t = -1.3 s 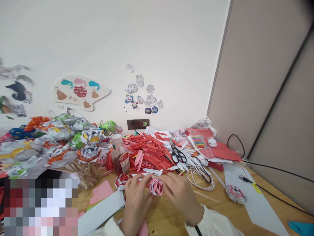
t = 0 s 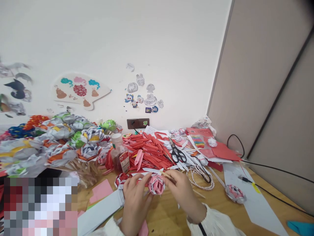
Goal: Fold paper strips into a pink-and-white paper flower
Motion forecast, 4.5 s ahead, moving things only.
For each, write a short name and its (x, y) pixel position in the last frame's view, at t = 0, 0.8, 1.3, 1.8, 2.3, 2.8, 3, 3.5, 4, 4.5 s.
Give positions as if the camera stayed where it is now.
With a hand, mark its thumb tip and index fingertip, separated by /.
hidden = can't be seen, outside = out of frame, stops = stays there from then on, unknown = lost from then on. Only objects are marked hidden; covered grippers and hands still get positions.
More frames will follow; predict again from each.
thin wooden stick: (183, 186) (185, 184) (187, 186) (183, 184) (188, 187) (188, 189) (188, 187) (185, 183) stops

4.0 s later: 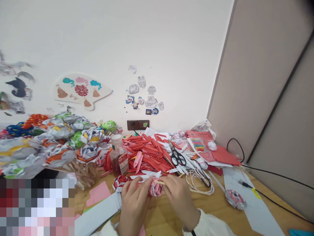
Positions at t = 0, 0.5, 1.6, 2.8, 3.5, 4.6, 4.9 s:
left hand: (145, 188)/(153, 178) (146, 188)/(153, 178) (158, 195)/(151, 172) (152, 200)/(156, 178) (151, 199)/(155, 176) (149, 197)/(152, 173) (149, 197)/(151, 172)
right hand: (163, 180)/(158, 183) (164, 180)/(159, 180) (167, 177)/(162, 178) (162, 179)/(160, 186) (162, 182)/(158, 184) (163, 182)/(161, 184) (162, 181)/(162, 187)

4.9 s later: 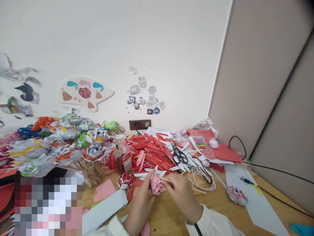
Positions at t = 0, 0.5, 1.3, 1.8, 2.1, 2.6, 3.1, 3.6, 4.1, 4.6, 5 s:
pink-and-white paper flower: (156, 184) (157, 184) (157, 184) (159, 187) stops
thin wooden stick: (184, 186) (186, 186) (187, 186) (188, 179) (189, 179) (190, 184) (191, 186) (187, 181) stops
right hand: (164, 178)/(164, 184) (166, 179)/(161, 179) (166, 179)/(161, 173) (164, 180)/(161, 180) (164, 181)/(162, 182) (165, 180)/(163, 182) (164, 179)/(166, 183) (164, 179)/(165, 180) (166, 178)/(163, 182) (165, 179)/(164, 179) (166, 180)/(162, 179)

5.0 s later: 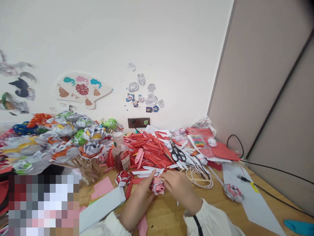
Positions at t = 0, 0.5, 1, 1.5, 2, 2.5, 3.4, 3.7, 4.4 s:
pink-and-white paper flower: (158, 186) (160, 178) (151, 177) (153, 180) (152, 183) (153, 184) stops
thin wooden stick: (184, 180) (179, 174) (175, 181) (188, 181) (182, 181) (184, 181) (186, 186) (186, 187) (184, 182)
left hand: (152, 193)/(156, 170) (155, 185)/(150, 168) (155, 183)/(148, 170) (153, 183)/(151, 174) (151, 184)/(150, 176) (150, 185)/(151, 176) (150, 186)/(152, 178) (150, 186)/(154, 177) (148, 187)/(153, 177)
right hand: (164, 178)/(160, 177) (168, 167)/(167, 170) (163, 171)/(163, 180) (168, 173)/(161, 171) (160, 177)/(157, 176) (160, 178)/(158, 177) (160, 178)/(156, 178) (161, 178)/(157, 178) (161, 177)/(160, 179)

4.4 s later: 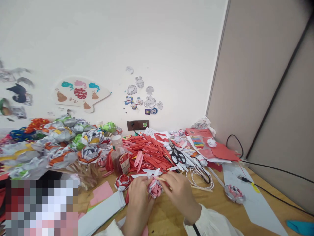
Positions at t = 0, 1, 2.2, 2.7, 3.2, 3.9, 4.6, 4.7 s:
left hand: (148, 190)/(153, 180) (150, 191)/(153, 181) (153, 193)/(157, 177) (151, 195)/(157, 176) (150, 195)/(157, 178) (150, 197)/(158, 178) (151, 197)/(160, 180) (151, 197)/(160, 181)

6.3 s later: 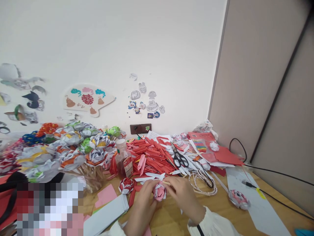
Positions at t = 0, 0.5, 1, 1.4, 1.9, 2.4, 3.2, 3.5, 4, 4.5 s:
pink-and-white paper flower: (159, 191) (160, 192) (160, 193) (160, 191) (159, 191) (157, 188) (160, 184) (157, 185) (157, 189) (158, 190)
thin wooden stick: (185, 187) (186, 189) (187, 188) (186, 185) (189, 175) (191, 167) (187, 189) (187, 192) stops
left hand: (155, 198)/(162, 183) (154, 199)/(163, 183) (153, 200)/(162, 184) (153, 199)/(161, 183) (152, 199)/(160, 182) (152, 197)/(157, 181) (158, 192)/(152, 176) (160, 195)/(155, 176) (152, 194)/(157, 179) (149, 197)/(157, 180)
right hand: (163, 183)/(163, 185) (163, 182)/(166, 187) (164, 183)/(163, 184) (172, 177)/(165, 175) unknown

